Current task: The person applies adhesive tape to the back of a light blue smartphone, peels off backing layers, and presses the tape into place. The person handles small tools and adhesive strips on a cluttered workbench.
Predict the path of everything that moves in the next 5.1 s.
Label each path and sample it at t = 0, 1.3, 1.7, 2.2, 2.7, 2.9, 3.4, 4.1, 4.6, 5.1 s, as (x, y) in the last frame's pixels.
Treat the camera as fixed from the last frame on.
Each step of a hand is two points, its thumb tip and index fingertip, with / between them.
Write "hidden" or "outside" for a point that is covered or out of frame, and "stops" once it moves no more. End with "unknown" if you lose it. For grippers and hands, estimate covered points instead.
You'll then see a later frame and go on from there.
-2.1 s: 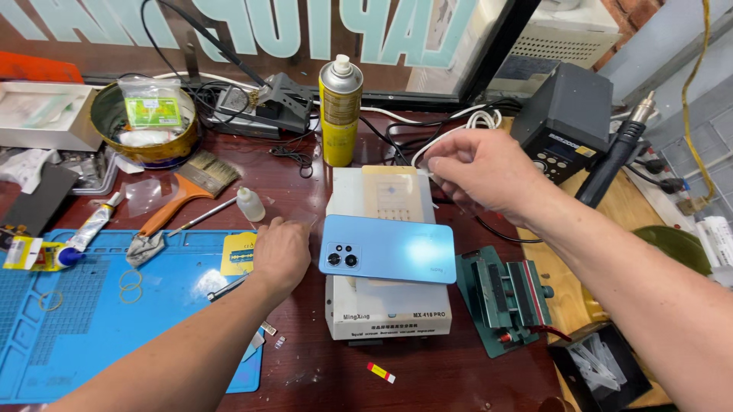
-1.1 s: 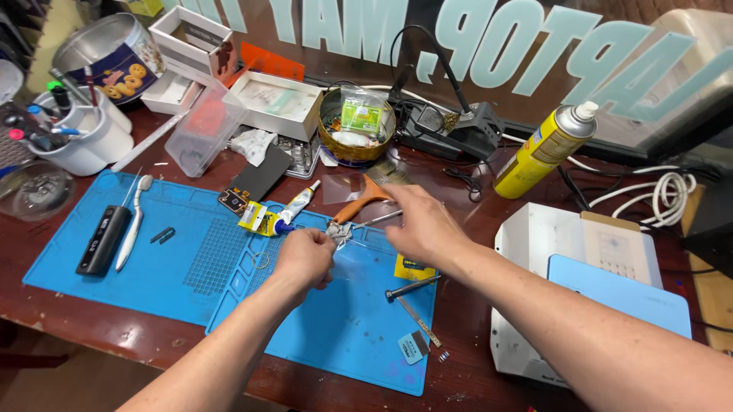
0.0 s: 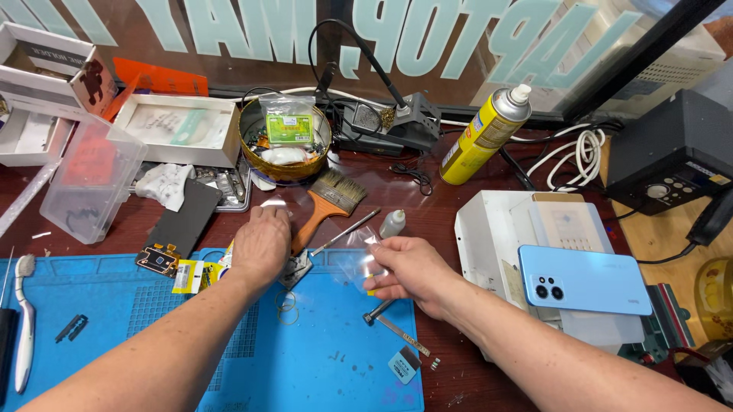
double-edge razor blade: (468, 296) (468, 296) (468, 296) (468, 296) (468, 296) (468, 296) (468, 296) (467, 287) (483, 284) (502, 281)
small clear plastic film: (357, 254) (663, 327) (663, 327) (663, 327) (663, 327) (663, 327) (663, 327) (663, 327) (663, 327) hidden
large clear plastic film: (275, 212) hidden outside outside outside outside outside outside outside hidden
clear plastic strip: hidden (621, 209) (641, 231) (620, 240) (624, 231) (625, 228) (629, 219) (626, 222) (627, 223) (641, 229)
left hand: (281, 225)/(280, 220) (618, 207)/(601, 195) (641, 214)/(623, 217) (560, 264)/(521, 243) (460, 261)/(456, 264) (386, 278)/(375, 269) (398, 285)/(380, 264) (412, 285)/(390, 274) (421, 304)/(411, 265) (406, 265)/(400, 254)
right hand: (373, 247)/(367, 251) (640, 188)/(623, 189) (660, 224)/(634, 222) (632, 236)/(609, 225) (635, 221)/(621, 221) (648, 201)/(621, 196) (645, 208)/(617, 202) (646, 220)/(618, 212) (647, 219)/(619, 211) (630, 206)/(613, 209)

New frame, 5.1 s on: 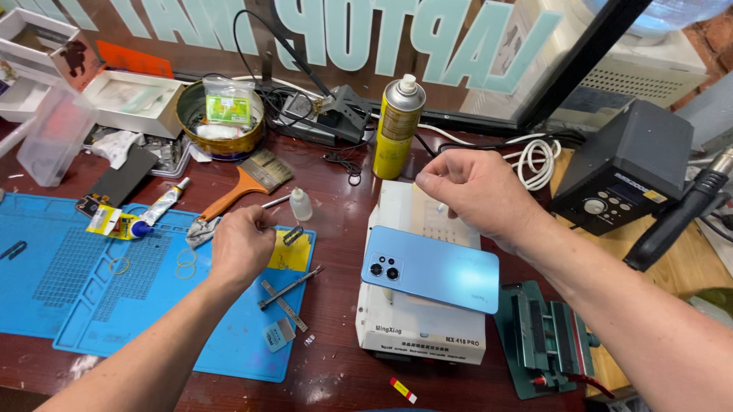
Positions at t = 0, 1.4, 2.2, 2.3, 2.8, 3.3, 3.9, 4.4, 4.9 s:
double-edge razor blade: (293, 235) (294, 157) (383, 140) (421, 139) (460, 149) (481, 113) (436, 213) (421, 225) (414, 227)
large clear plastic film: hidden (297, 144) (267, 180) hidden hidden hidden (197, 202) stops
clear plastic strip: (440, 207) hidden hidden (439, 194) (509, 143) (473, 170) (273, 248) (264, 255) (264, 255)
left hand: (270, 229)/(271, 220) (320, 174)/(321, 171) (258, 213)/(244, 184) (246, 232)/(235, 197) (260, 186)/(241, 166) (446, 198)/(434, 198) (270, 240)/(256, 242) (393, 221)/(379, 211) (400, 239)/(385, 224)
right hand: (422, 181)/(422, 187) (340, 170)/(335, 158) (400, 154)/(402, 154) (430, 151)/(433, 152) (463, 151)/(462, 147) (491, 115)/(483, 119) (444, 218)/(444, 207) (432, 227)/(433, 217) (429, 232)/(429, 222)

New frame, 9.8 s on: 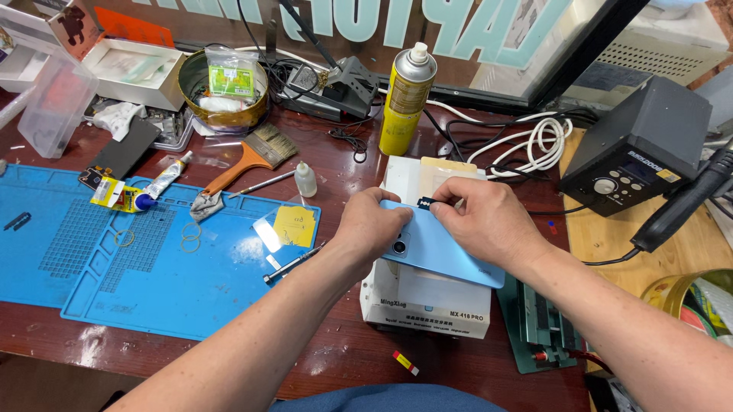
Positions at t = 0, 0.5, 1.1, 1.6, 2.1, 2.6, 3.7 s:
double-edge razor blade: (425, 204) (423, 208) (419, 202) (418, 204) (417, 202) (451, 199) (452, 214)
right hand: (434, 209)/(436, 205) (433, 217)/(437, 212) (428, 208)/(430, 203) (428, 212)/(431, 205) (429, 211)/(430, 203) (463, 206)/(462, 198) (462, 222)/(464, 213)

